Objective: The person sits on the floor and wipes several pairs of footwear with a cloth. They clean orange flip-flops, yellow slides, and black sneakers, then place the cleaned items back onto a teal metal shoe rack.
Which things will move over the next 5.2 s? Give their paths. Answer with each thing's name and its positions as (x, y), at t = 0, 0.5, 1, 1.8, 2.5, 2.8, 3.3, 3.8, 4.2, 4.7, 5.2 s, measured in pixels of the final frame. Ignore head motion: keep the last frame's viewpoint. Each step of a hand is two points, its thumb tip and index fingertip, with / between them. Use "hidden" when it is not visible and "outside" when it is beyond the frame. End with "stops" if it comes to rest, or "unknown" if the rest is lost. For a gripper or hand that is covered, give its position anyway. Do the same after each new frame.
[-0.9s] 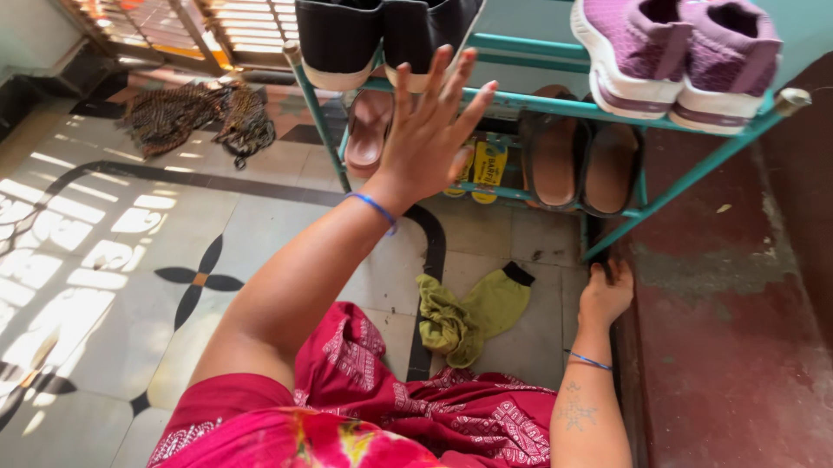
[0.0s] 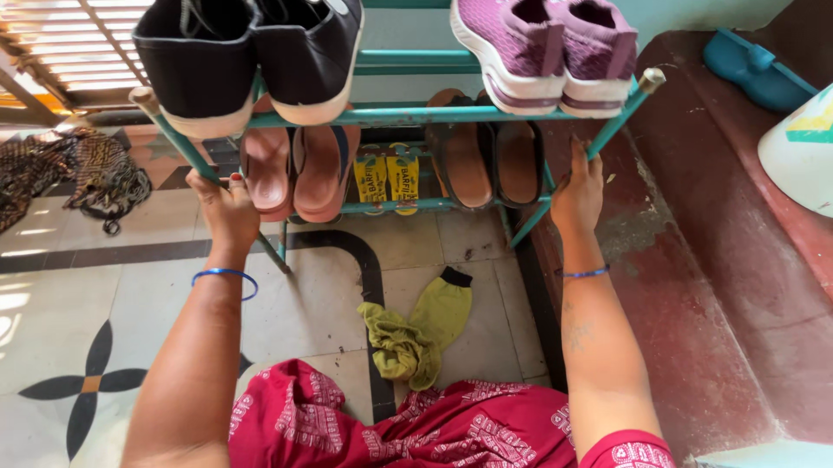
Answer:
green cloth: (416, 331) (416, 331) (422, 307) (413, 254) (457, 275) (274, 315) (304, 311) (326, 308) (231, 340) (257, 242) (366, 257)
left hand: (237, 175)/(216, 167) (244, 184)/(204, 162) (239, 181)/(205, 162) (236, 192)/(214, 165) (243, 194)/(206, 170) (248, 191)/(216, 158) (266, 192)/(243, 170) (267, 191)/(241, 168) (278, 186)/(259, 166) (274, 178)/(254, 161) (255, 180)/(238, 162)
right hand: (567, 180)/(577, 138) (519, 222)/(531, 205) (422, 320)/(432, 298) (417, 266)/(423, 254) (438, 287)/(432, 279) (296, 335)/(278, 332) (239, 305)/(236, 294) (331, 314)/(336, 311) (271, 349)/(258, 335) (227, 289)/(228, 282) (369, 274)/(373, 272)

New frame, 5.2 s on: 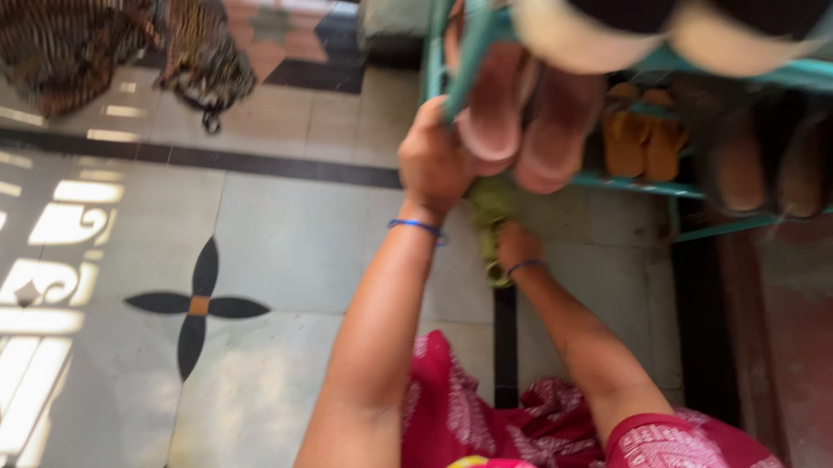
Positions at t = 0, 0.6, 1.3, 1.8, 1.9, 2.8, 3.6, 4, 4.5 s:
green cloth: (492, 218) (565, 229) (583, 268) (601, 384) (615, 346) (665, 237) (718, 343) stops
left hand: (453, 125)/(446, 98) (417, 114)/(393, 100) (407, 123)/(384, 96) (404, 133)/(383, 110) (403, 136)/(382, 107) (422, 134)/(408, 116) (439, 137)/(418, 109) (444, 140)/(425, 111) (467, 144)/(435, 112)
right hand: (491, 239)/(493, 235) (563, 228)/(566, 222) (603, 288)/(593, 281) (635, 362)/(620, 355) (635, 331)/(630, 329) (662, 263)/(663, 252) (708, 228)/(774, 186) (592, 219)/(643, 168) (526, 180)/(559, 134)

